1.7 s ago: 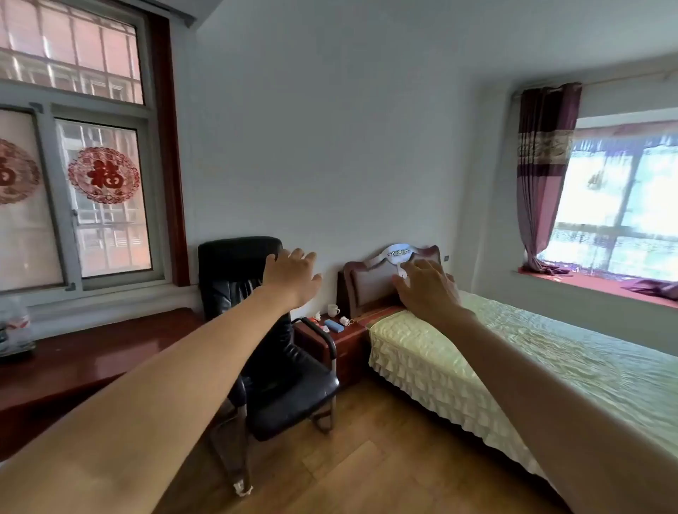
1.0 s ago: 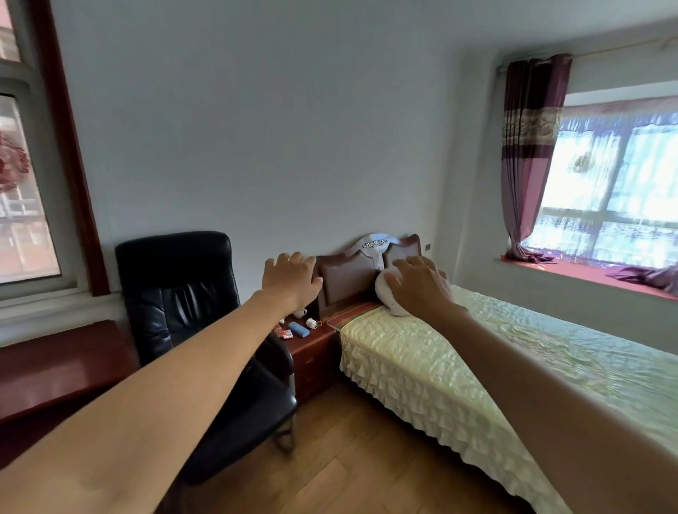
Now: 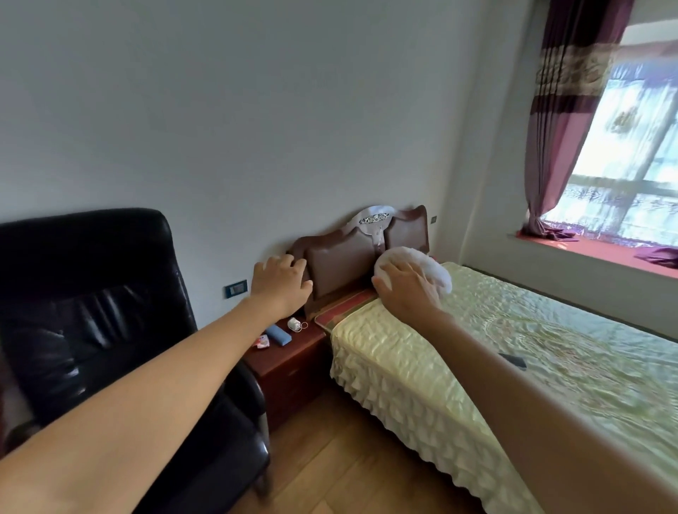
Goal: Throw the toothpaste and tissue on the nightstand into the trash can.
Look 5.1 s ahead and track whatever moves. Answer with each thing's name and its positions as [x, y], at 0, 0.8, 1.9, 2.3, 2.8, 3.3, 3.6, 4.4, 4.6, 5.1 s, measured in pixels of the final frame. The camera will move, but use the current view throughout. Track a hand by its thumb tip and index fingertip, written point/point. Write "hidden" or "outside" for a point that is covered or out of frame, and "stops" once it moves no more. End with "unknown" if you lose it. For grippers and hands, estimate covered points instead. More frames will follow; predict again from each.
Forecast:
long red toothpaste packet: hidden hidden hidden [250, 320] [250, 320] [250, 320] [250, 320] [243, 325] [241, 325] [250, 299]
crumpled white tissue: hidden hidden hidden [255, 319] [255, 319] [255, 319] [255, 319] [249, 324] [251, 322] [265, 298]
left hand: [308, 279]/[300, 261] [327, 254]/[318, 246] [294, 267]/[286, 265] [281, 283]/[272, 283] [261, 306]/[252, 308] [255, 327]/[245, 328] [257, 336]/[245, 333] [246, 339]/[239, 333] [243, 338]/[239, 334] [251, 312]/[246, 311]
right hand: [378, 274]/[383, 263] [367, 244]/[368, 240] [316, 257]/[315, 256] [302, 271]/[299, 271] [281, 291]/[279, 291] [272, 313]/[269, 312] [269, 317]/[266, 315] [252, 325]/[246, 321] [253, 321]/[248, 319] [267, 297]/[263, 294]

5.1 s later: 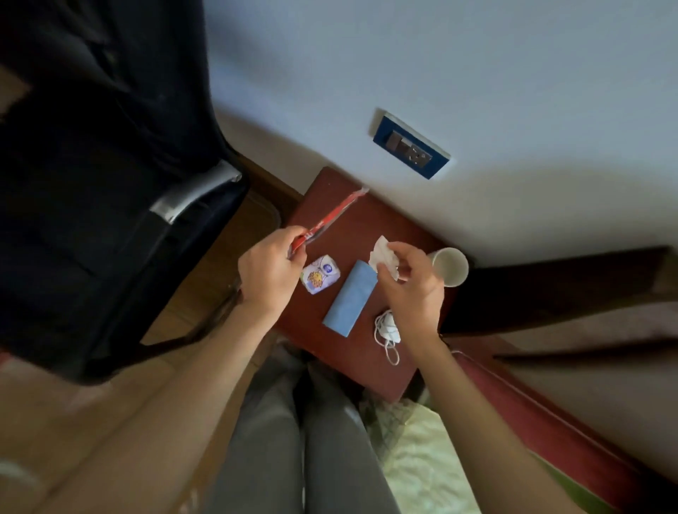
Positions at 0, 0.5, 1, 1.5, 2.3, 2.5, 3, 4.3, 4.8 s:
long red toothpaste packet: [311, 233] [157, 412] outside outside hidden hidden hidden hidden outside
crumpled white tissue: [385, 258] [264, 360] outside outside hidden hidden hidden hidden hidden
left hand: [300, 247]/[301, 232] [153, 440]/[146, 415] outside outside unknown
right hand: [383, 266]/[390, 248] [261, 379]/[262, 350] outside outside unknown

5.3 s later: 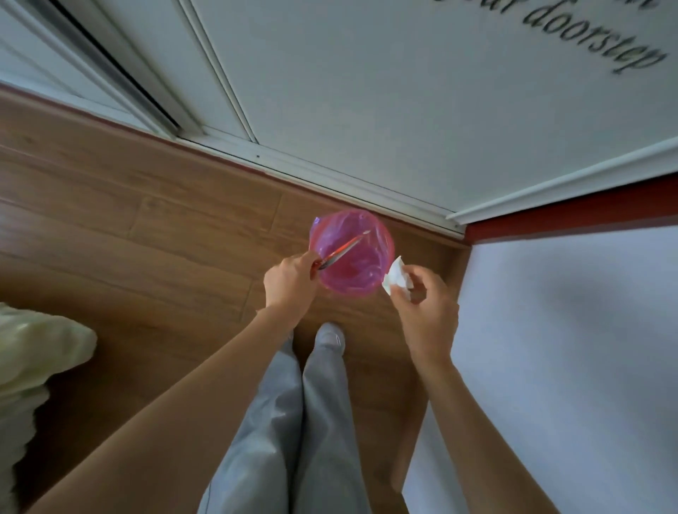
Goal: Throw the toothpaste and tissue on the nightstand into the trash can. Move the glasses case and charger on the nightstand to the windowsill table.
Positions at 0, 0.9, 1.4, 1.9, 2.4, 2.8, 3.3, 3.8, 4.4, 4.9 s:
long red toothpaste packet: [334, 256] [335, 272] [335, 272] hidden hidden hidden hidden hidden hidden hidden
crumpled white tissue: [397, 278] [370, 263] [342, 259] hidden hidden hidden hidden hidden hidden hidden
left hand: [314, 268]/[317, 262] [325, 264]/[321, 244] [306, 268]/[299, 256] [188, 353]/[168, 322] outside unknown
right hand: [392, 283]/[403, 268] [365, 267]/[374, 257] [355, 256]/[363, 249] [263, 313]/[281, 282] outside unknown

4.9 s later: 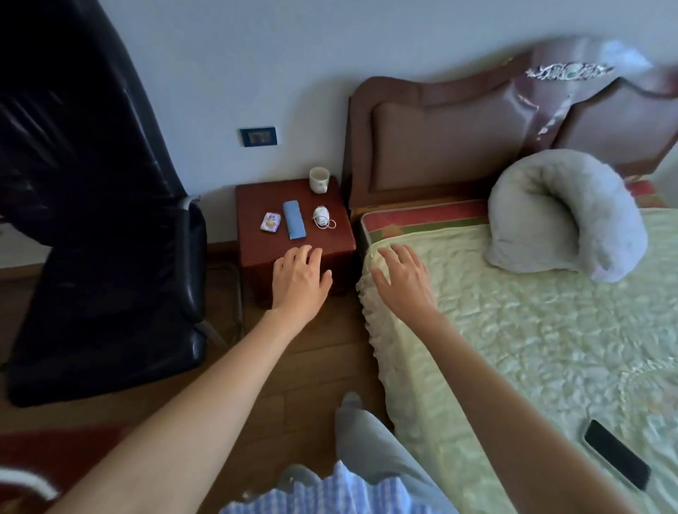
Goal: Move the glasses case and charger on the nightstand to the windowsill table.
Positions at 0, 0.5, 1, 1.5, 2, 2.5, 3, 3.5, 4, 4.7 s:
blue glasses case: [293, 219] [293, 219] [293, 219] [293, 219] [293, 219] [293, 219] [295, 216] [298, 196] [257, 186] [115, 399]
white charger with coiled cable: [322, 217] [322, 217] [322, 217] [322, 217] [322, 217] [319, 216] [327, 215] [323, 187] [297, 171] [167, 312]
left hand: [326, 271]/[316, 250] [313, 216]/[301, 204] [278, 182]/[270, 173] [280, 192]/[272, 188] [292, 217]/[283, 214] [299, 221]/[289, 215] [306, 225]/[287, 213] [305, 207]/[288, 194] [274, 199]/[244, 186] [150, 391]/[96, 419]
right hand: [374, 266]/[383, 248] [357, 202]/[361, 191] [320, 178]/[324, 171] [317, 183]/[319, 184] [314, 215]/[321, 205] [315, 222]/[319, 211] [322, 220]/[325, 209] [318, 192]/[320, 181] [292, 182]/[289, 167] [176, 333]/[148, 310]

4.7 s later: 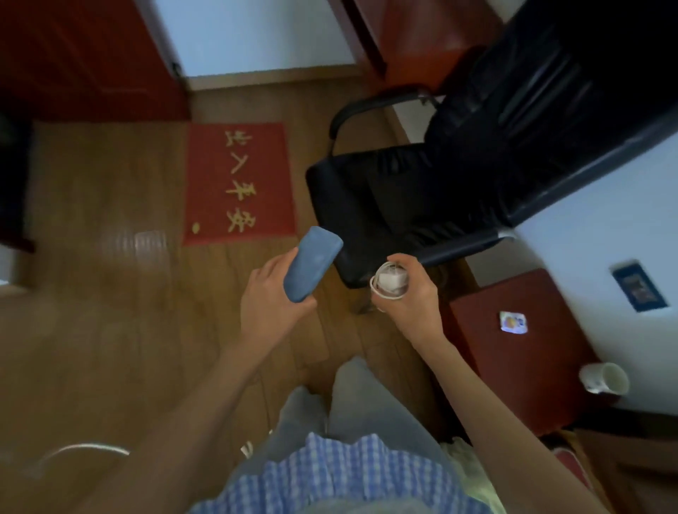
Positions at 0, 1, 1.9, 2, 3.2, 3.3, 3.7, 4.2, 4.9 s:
blue glasses case: [311, 264] [138, 39] outside outside outside outside outside outside outside
white charger with coiled cable: [391, 280] [221, 47] outside outside outside outside outside outside outside
left hand: [318, 293]/[296, 254] [145, 57]/[122, 31] outside outside outside outside outside outside outside
right hand: [372, 291]/[390, 261] [204, 56]/[214, 33] outside outside outside outside outside outside outside

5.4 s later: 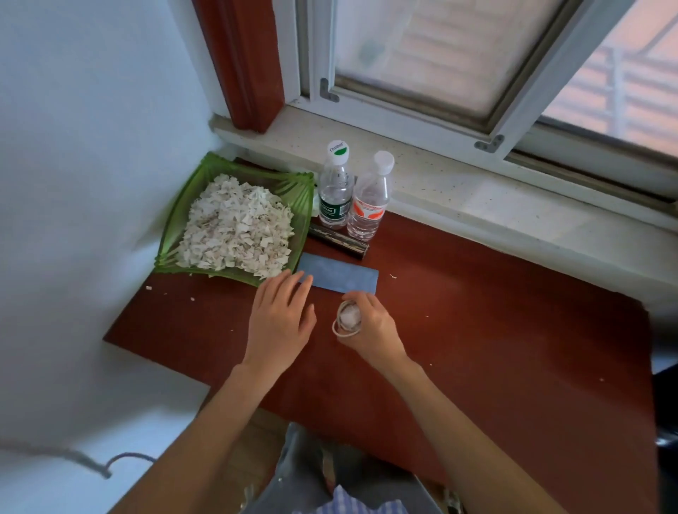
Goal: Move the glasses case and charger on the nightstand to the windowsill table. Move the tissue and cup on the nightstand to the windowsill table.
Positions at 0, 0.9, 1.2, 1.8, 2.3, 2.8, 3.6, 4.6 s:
white charger with coiled cable: [350, 317] [307, 309] [312, 312] [316, 316] [316, 316] hidden hidden hidden
left hand: [307, 303]/[305, 277] [270, 381]/[266, 362] [270, 383]/[266, 361] [318, 385]/[316, 355] outside outside outside outside
right hand: [339, 329]/[344, 301] [301, 329]/[306, 295] [305, 334]/[315, 293] [413, 414]/[429, 388] outside outside unknown

